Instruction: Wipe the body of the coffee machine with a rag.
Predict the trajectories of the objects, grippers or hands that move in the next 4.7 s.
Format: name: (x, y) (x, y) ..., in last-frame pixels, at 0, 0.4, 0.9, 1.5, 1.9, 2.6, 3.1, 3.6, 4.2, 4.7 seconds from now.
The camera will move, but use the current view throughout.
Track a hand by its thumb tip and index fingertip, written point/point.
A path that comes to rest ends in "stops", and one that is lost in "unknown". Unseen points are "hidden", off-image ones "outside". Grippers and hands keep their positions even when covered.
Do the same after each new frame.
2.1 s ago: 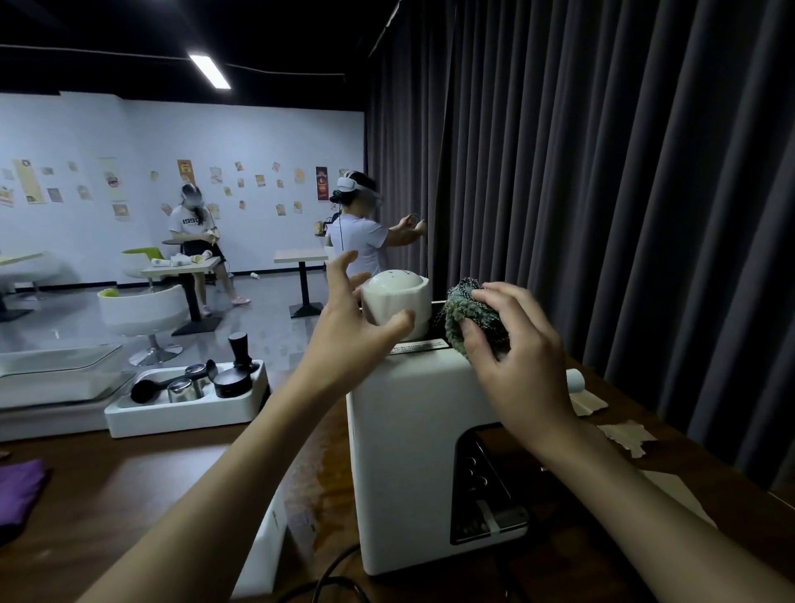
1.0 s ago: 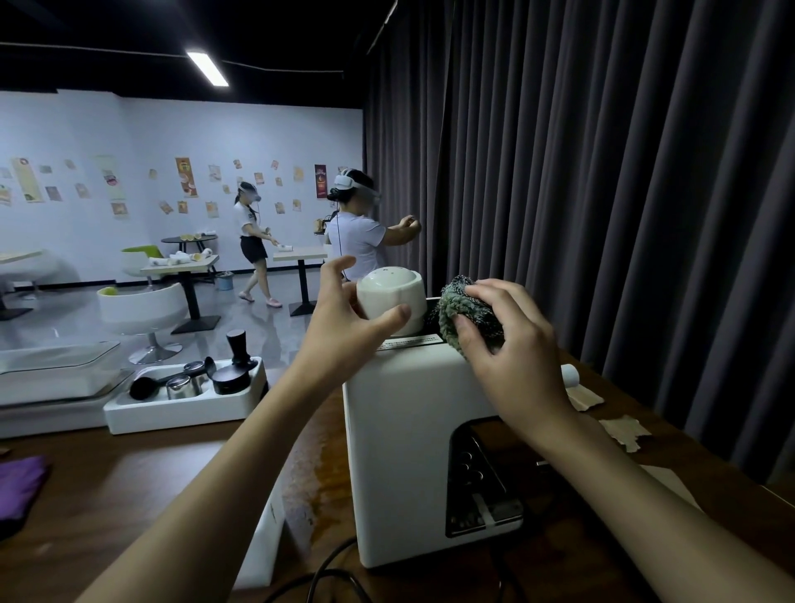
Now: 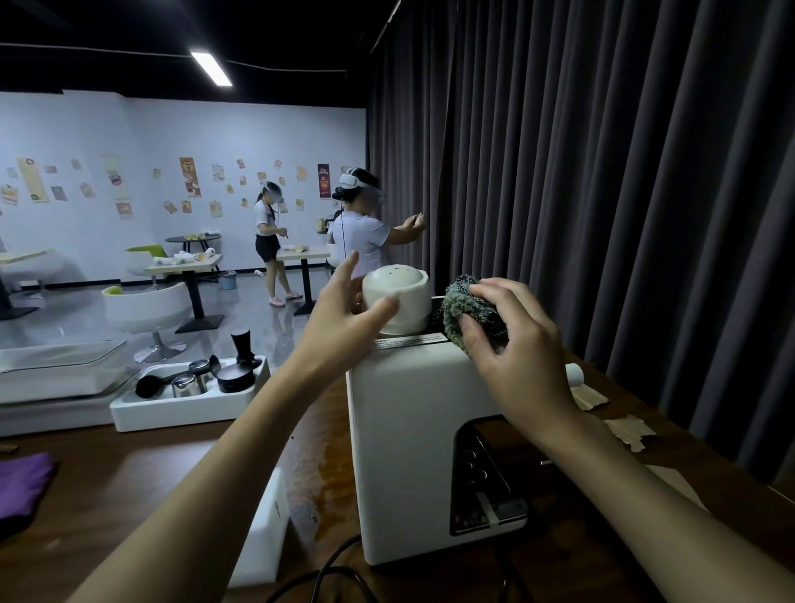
green-grey rag: (471, 312) (471, 312) (471, 313) (471, 312) (470, 312) (471, 313) (487, 307) (470, 320) (459, 313) (444, 302)
left hand: (404, 300)/(363, 253) (415, 305)/(371, 257) (417, 309)/(382, 273) (411, 309)/(374, 256) (412, 299)/(364, 257) (423, 297)/(364, 269) (410, 303)/(361, 256) (438, 331)/(394, 268) (431, 337)/(385, 265) (422, 341)/(381, 265)
right hand: (468, 315)/(472, 289) (468, 315)/(472, 289) (468, 315)/(472, 289) (468, 315)/(472, 288) (468, 315)/(471, 289) (466, 316)/(470, 289) (474, 304)/(472, 279) (472, 326)/(457, 300) (456, 314)/(444, 299) (445, 303)/(433, 296)

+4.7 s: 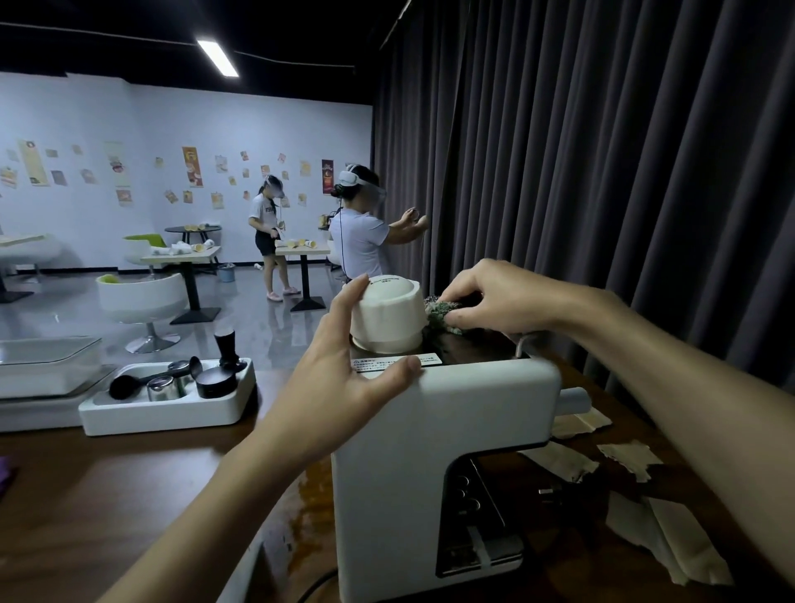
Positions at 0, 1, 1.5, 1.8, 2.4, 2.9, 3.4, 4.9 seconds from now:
green-grey rag: (442, 316) (437, 303) (463, 352) (450, 324) (479, 347) (444, 314) (460, 355) (537, 353)
white coffee machine: (426, 458) (426, 458) (426, 458) (426, 458) (426, 458) (426, 458) (417, 459) (458, 483)
left hand: (414, 364)/(372, 274) (403, 370)/(365, 276) (404, 369)/(366, 277) (403, 368)/(365, 277) (402, 368)/(363, 280) (402, 368)/(364, 280) (341, 415)/(367, 288) (485, 438)/(409, 333)
right hand: (443, 318)/(430, 308) (422, 318)/(406, 308) (467, 355)/(437, 335) (448, 322)/(431, 313) (479, 350)/(458, 338) (439, 306)/(427, 304) (464, 358)/(450, 334) (540, 349)/(515, 323)

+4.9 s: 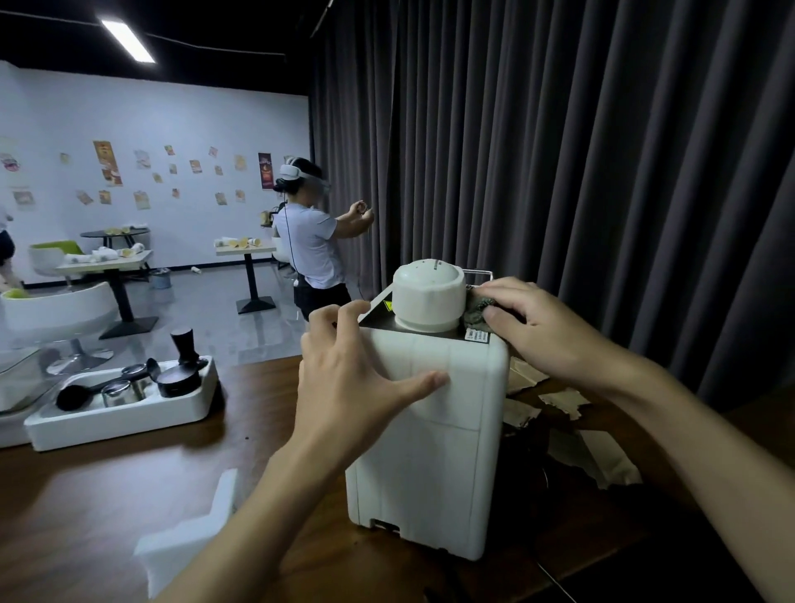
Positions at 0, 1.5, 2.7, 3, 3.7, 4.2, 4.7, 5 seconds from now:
green-grey rag: (482, 311) (377, 315) (392, 339) (415, 348) (445, 341) (453, 270) (471, 259) (451, 273)
left hand: (446, 378)/(374, 303) (360, 286)/(364, 266) (400, 338)/(406, 312) (422, 355)/(424, 311) (424, 336)/(411, 292) (415, 289)/(419, 260) (412, 309)/(408, 275) (418, 325)/(398, 269)
right hand: (484, 307)/(463, 288) (432, 344)/(436, 326) (444, 361)/(471, 281) (442, 395)/(447, 312) (427, 360)/(429, 307) (451, 265)/(458, 230) (464, 261)/(469, 233) (445, 282)/(449, 250)

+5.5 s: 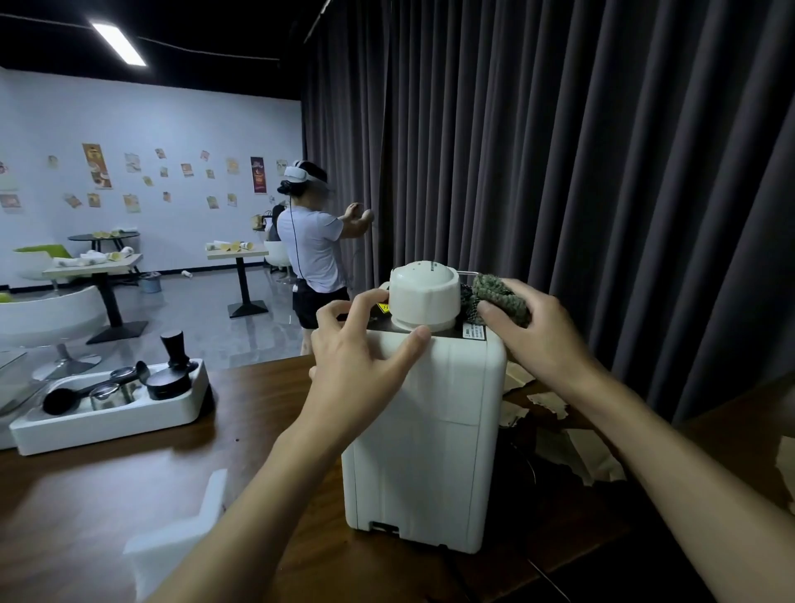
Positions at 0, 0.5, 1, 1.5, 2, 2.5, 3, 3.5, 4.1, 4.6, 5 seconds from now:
green-grey rag: (497, 298) (478, 304) (476, 276) (462, 281) (422, 309) (475, 271) (467, 271) (446, 310) (333, 372) (366, 368) (404, 388)
white coffee machine: (422, 429) (401, 430) (408, 428) (390, 403) (374, 408) (384, 402) (388, 397) (382, 405) (378, 409) stops
left hand: (430, 335)/(399, 292) (407, 332)/(379, 290) (494, 362)/(398, 265) (359, 357)/(314, 257) (320, 344)/(315, 317) (421, 317)/(403, 291) (414, 296)/(411, 321) (379, 307)/(374, 315) (310, 290)/(348, 326) (306, 286)/(348, 322) (299, 286)/(344, 323)
right hand: (480, 301)/(475, 288) (463, 304)/(462, 297) (466, 280)/(468, 269) (452, 284)/(452, 268) (405, 318)/(407, 295) (464, 267)/(470, 253) (458, 265)/(459, 256) (442, 326)/(439, 286) (355, 383)/(337, 364) (390, 383)/(381, 362) (428, 391)/(414, 378)

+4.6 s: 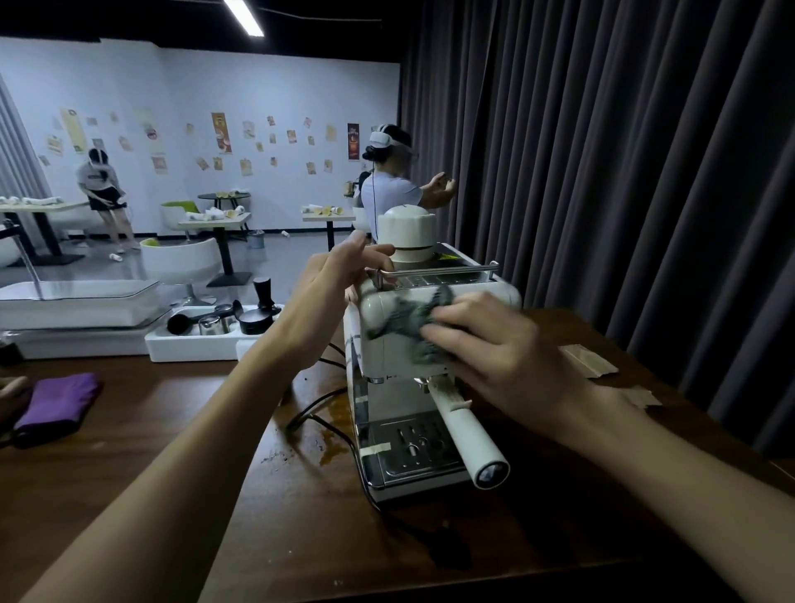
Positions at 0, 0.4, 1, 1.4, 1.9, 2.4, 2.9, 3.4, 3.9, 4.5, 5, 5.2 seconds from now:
green-grey rag: (416, 323) (454, 350) (403, 347) (420, 334) (421, 344) (467, 468) (419, 439) (380, 435) (374, 447) (370, 442) (434, 451) (457, 452)
white coffee machine: (422, 367) (424, 365) (413, 359) (408, 353) stops
left hand: (363, 233)/(402, 275) (357, 233)/(398, 276) (340, 232)/(372, 276) (374, 269)/(387, 274) (372, 293)/(384, 254) (348, 420)/(350, 359) (359, 481)/(337, 407) (361, 483)/(335, 408) (360, 478)/(351, 418) (359, 478)/(354, 424) stops
right hand: (438, 341)/(432, 319) (479, 356)/(465, 341) (425, 354)/(408, 346) (440, 349)/(429, 327) (440, 356)/(428, 333) (465, 468)/(468, 430) (407, 442)/(409, 408) (382, 445)/(367, 419) (361, 448)/(361, 426) (352, 455)/(352, 433) (420, 464)/(419, 447) (436, 457)/(435, 442)

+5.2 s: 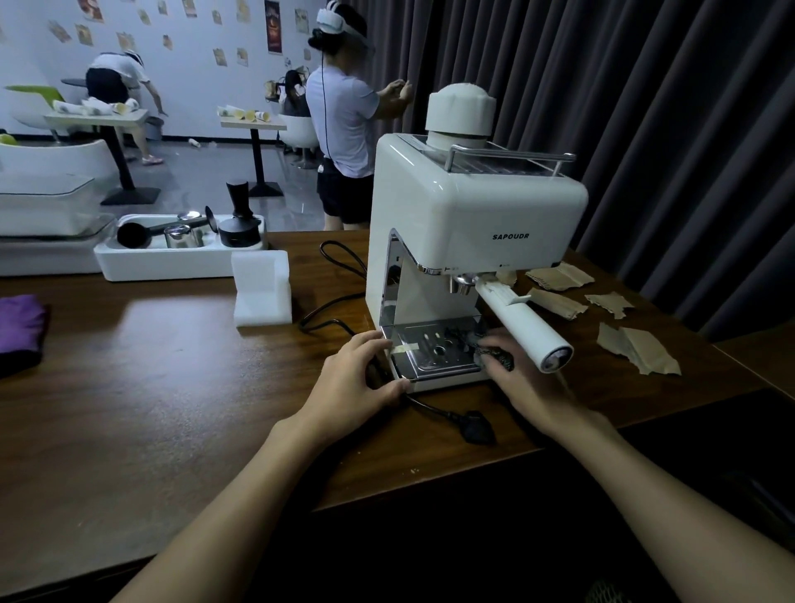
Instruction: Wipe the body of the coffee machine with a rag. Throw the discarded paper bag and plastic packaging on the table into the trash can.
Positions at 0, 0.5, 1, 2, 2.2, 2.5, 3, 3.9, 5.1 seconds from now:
green-grey rag: (489, 353) (553, 358) (546, 379) stops
torn brown paper piece: (638, 348) (638, 348) (638, 348) (638, 348) (638, 348) (638, 348) (638, 348) (654, 355) (757, 421)
left hand: (410, 380)/(393, 338) (529, 387)/(519, 367) (691, 447)/(689, 438) (665, 503)/(658, 487) (713, 478)/(710, 459) (761, 435)/(761, 430) (707, 403)/(694, 393) (675, 407)/(668, 394) (675, 406)/(675, 393)
right hand: (480, 357)/(477, 344) (552, 364)/(555, 335) (682, 420)/(668, 405) (753, 514)/(745, 486) (779, 483)/(766, 439) outside (791, 425)/(789, 416) (682, 355)/(672, 354) (788, 375)/(740, 343)

